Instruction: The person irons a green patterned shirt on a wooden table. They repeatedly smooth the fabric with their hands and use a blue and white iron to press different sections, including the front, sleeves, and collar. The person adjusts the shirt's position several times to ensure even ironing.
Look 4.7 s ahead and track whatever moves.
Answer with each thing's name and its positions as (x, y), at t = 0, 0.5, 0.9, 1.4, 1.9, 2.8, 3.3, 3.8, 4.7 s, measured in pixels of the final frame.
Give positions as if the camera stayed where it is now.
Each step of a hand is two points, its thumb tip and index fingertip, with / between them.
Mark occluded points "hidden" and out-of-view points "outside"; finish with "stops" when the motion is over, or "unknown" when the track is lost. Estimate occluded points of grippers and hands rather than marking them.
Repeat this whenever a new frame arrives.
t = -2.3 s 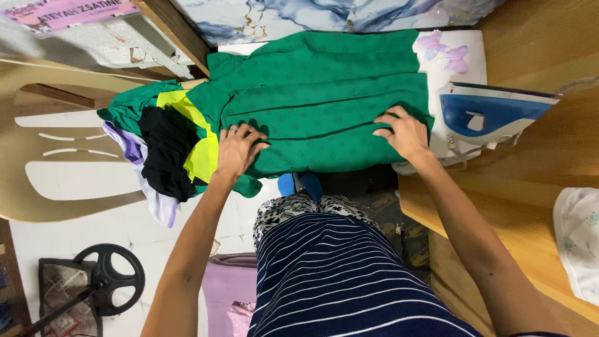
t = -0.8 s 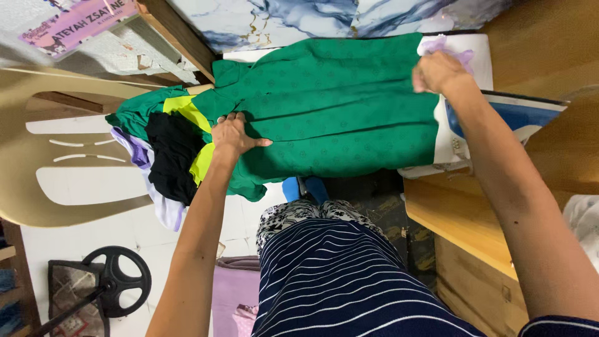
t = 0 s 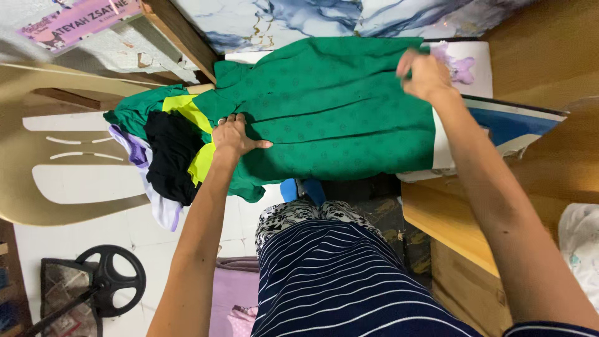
blue and white iron: (502, 125) (502, 125) (502, 125) (502, 125) (502, 125) (502, 125) (495, 121) (411, 95) (321, 121)
left hand: (270, 148)/(240, 119) (269, 148)/(240, 119) (269, 149)/(241, 119) (266, 145)/(249, 123) (282, 156)/(283, 134) (282, 154)/(276, 128) (279, 150)/(269, 125) (279, 150)/(255, 126) (274, 151)/(246, 126)
right hand: (406, 85)/(404, 72) (409, 93)/(406, 92) (421, 95)/(410, 89) (417, 76)/(421, 73) (345, 135)/(355, 106) (451, 139)/(470, 145) (482, 127)/(519, 142) (416, 101)/(431, 83) (325, 120)/(320, 109)

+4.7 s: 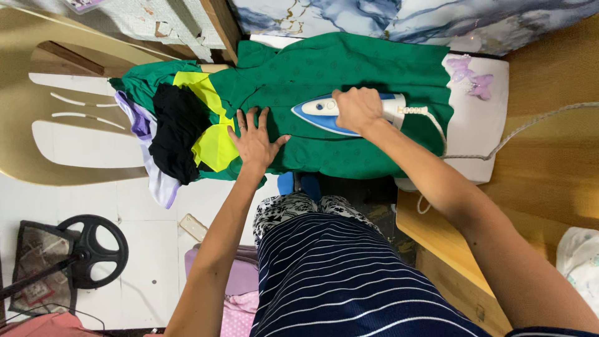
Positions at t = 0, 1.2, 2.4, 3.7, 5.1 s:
blue and white iron: (348, 112) (373, 113) (429, 115) (411, 126) (410, 113)
right hand: (346, 114)/(341, 102) (371, 114)/(366, 100) (428, 114)/(428, 103) (409, 129)/(407, 117) (410, 113)/(408, 102)

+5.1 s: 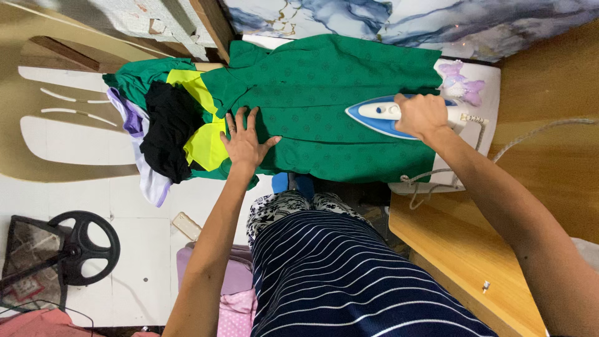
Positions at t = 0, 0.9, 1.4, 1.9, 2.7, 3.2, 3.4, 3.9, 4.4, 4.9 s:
blue and white iron: (402, 116) (418, 118) (386, 113) (360, 114) (317, 118) (308, 120) (301, 118) (324, 119) (362, 125) (389, 132)
left hand: (279, 139)/(254, 108) (278, 139)/(253, 107) (278, 139)/(252, 107) (277, 140)/(252, 107) (266, 145)/(235, 112) stops
right hand: (403, 116)/(401, 105) (417, 116)/(418, 105) (385, 114)/(383, 103) (358, 118)/(354, 104) (313, 115)/(310, 105) (304, 118)/(301, 107) (295, 115)/(292, 105) (319, 118)/(319, 104) (360, 121)/(358, 108) (391, 125)/(391, 113)

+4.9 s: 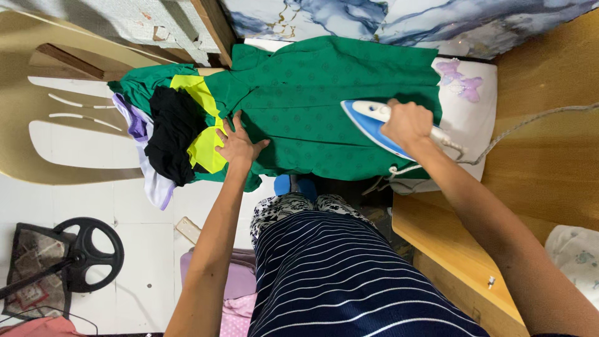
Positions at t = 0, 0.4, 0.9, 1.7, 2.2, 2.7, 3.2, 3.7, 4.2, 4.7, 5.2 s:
green patterned shirt: (323, 108) (323, 108) (323, 108) (323, 108) (323, 108) (323, 108) (322, 102) (321, 100) (326, 96) (333, 101) (333, 101)
blue and white iron: (390, 128) (417, 135) (437, 142) (496, 103) (509, 115) (482, 133) (481, 134) (480, 133) (480, 133) (484, 104) (429, 121)
left hand: (268, 146)/(237, 112) (269, 146)/(238, 113) (271, 145)/(240, 112) (268, 145)/(238, 112) (354, 115)/(348, 106) (411, 111)/(399, 99) (411, 101)/(412, 90) (414, 109)/(413, 100) (417, 106)/(419, 92) (380, 100)/(381, 92) (344, 102)/(344, 99)
right hand: (392, 121)/(392, 109) (419, 129)/(421, 117) (440, 139)/(445, 123) (505, 112)/(518, 104) (501, 122)/(534, 131) (471, 139)/(479, 161) (471, 142)/(482, 159) (470, 141)/(481, 166) (468, 141)/(483, 165) (479, 126)/(493, 117) (427, 125)/(425, 113)

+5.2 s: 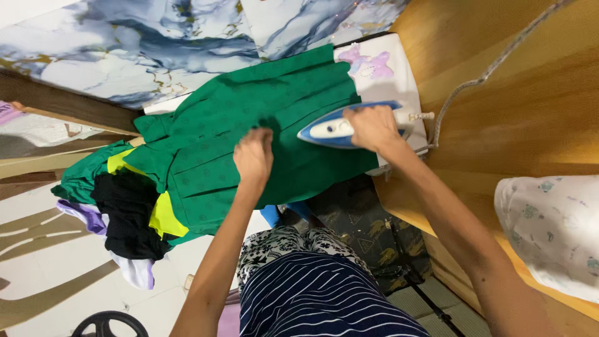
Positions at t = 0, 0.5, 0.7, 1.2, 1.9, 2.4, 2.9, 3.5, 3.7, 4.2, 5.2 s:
blue and white iron: (356, 126) (359, 115) (359, 117) (360, 119) (365, 131) (407, 110) (443, 89) (436, 117) stops
left hand: (268, 139)/(269, 135) (251, 157)/(253, 139) (239, 158)/(243, 139) (224, 158)/(218, 144) (222, 159)/(218, 144) (222, 160)/(215, 144) (225, 163)/(216, 145) (192, 163)/(179, 157) (190, 177)/(180, 188) (190, 185)/(179, 193) (208, 153)/(201, 144)
right hand: (356, 129)/(350, 118) (364, 113)/(359, 104) (364, 115)/(359, 104) (367, 108)/(363, 97) (373, 116)/(369, 102) (430, 106)/(442, 90) (443, 91)/(466, 81) (404, 126)/(412, 133) (374, 130)/(390, 135) (373, 151)/(386, 144) (339, 100)/(335, 88)

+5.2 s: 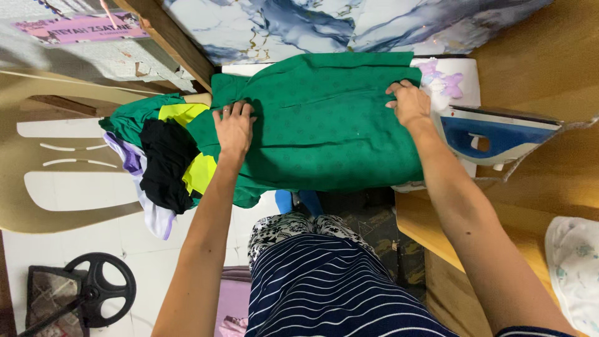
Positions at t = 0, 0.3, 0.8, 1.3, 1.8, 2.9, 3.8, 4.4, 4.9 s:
green patterned shirt: (316, 122) (316, 121) (319, 121) (317, 123) (312, 125) (313, 121) (307, 121) stops
blue and white iron: (492, 139) (492, 139) (492, 139) (492, 139) (492, 139) (496, 136) (306, 125) (321, 125) (317, 130)
left hand: (255, 119)/(251, 109) (251, 115)/(248, 112) (249, 118)/(248, 115) (248, 116)/(244, 113) (244, 105)/(235, 91) (247, 126)/(213, 117) (226, 123)/(220, 119) (222, 123)/(216, 117) (259, 141)/(258, 127)
right hand: (390, 104)/(389, 92) (392, 95)/(391, 86) (396, 93)/(393, 89) (400, 94)/(398, 90) (390, 78)/(393, 59) (471, 146)/(505, 155) (301, 138)/(311, 116) (316, 136)/(324, 117) (310, 138)/(318, 117)

